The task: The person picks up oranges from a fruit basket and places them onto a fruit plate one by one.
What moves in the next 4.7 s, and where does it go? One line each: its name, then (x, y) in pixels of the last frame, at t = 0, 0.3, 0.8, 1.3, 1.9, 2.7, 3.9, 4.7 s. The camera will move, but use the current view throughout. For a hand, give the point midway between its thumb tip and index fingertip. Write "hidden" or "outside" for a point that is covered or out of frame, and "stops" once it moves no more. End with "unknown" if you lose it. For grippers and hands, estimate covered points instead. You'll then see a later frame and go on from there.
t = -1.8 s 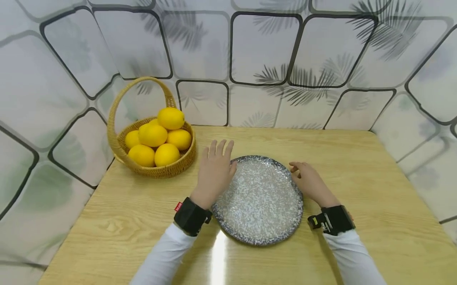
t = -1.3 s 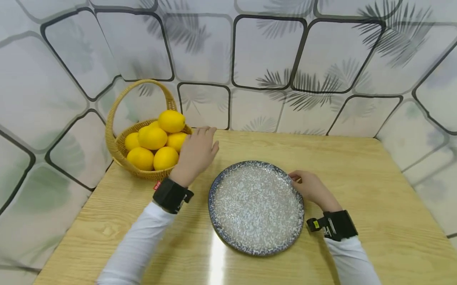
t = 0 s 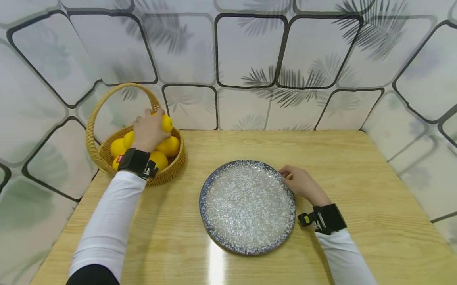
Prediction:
yellow citrus fruit: (161, 123) (161, 122) (186, 123) (228, 149) (250, 167) (254, 170) stops
left hand: (167, 123) (168, 122) (192, 124) (233, 150) (254, 168) (257, 170) (239, 150) (147, 131)

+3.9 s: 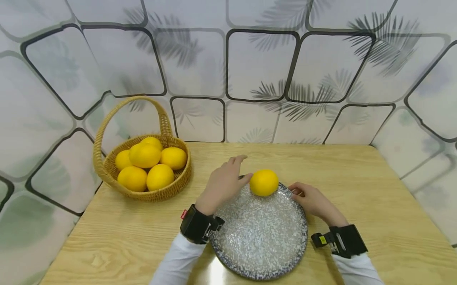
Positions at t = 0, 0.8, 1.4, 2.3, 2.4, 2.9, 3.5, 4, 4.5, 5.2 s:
yellow citrus fruit: (145, 155) (145, 155) (145, 155) (150, 155) (151, 154) (152, 154) (152, 156) (154, 155) (157, 153) (166, 150)
left hand: (249, 164) (155, 143) (152, 148) (151, 151) (151, 150) (152, 152) (153, 154) (154, 154) (158, 151) (166, 149)

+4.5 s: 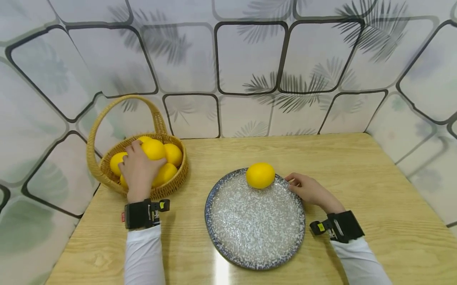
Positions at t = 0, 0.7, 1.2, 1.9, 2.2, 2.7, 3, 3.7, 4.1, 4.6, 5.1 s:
yellow citrus fruit: (151, 151) (160, 148) (168, 146) (190, 154) (198, 158) (209, 165) (216, 171) (227, 181) (228, 183) stops
left hand: (153, 150) (160, 147) (169, 144) (191, 152) (200, 157) (212, 165) (219, 170) (228, 178) stops

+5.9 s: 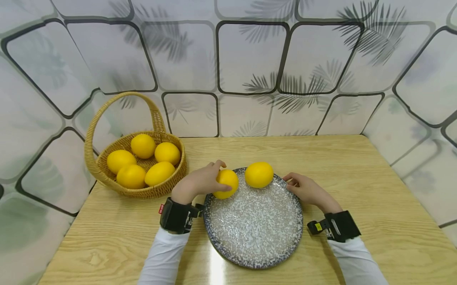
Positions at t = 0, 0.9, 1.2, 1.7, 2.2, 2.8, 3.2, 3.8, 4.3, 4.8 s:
left hand: (229, 177) (225, 169) (218, 161) (183, 147) (151, 147) (149, 151) (144, 160) (144, 160) (143, 164) (138, 166)

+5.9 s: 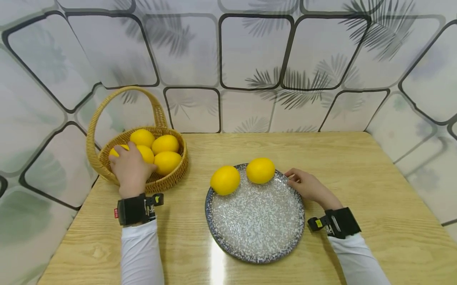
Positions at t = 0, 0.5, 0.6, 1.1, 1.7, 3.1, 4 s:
yellow citrus fruit: (141, 157) (142, 153) (142, 151) (145, 144) (164, 142) (207, 179) (221, 185)
left hand: (143, 154) (145, 151) (145, 149) (147, 143) (165, 140) (209, 171) (225, 177)

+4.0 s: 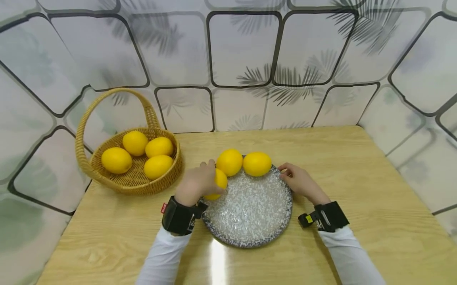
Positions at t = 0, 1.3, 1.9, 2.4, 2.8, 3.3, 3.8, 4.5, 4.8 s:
left hand: (218, 175) (216, 170) (206, 162) (184, 150) (163, 146) (149, 144) (145, 148) (159, 153) (162, 156)

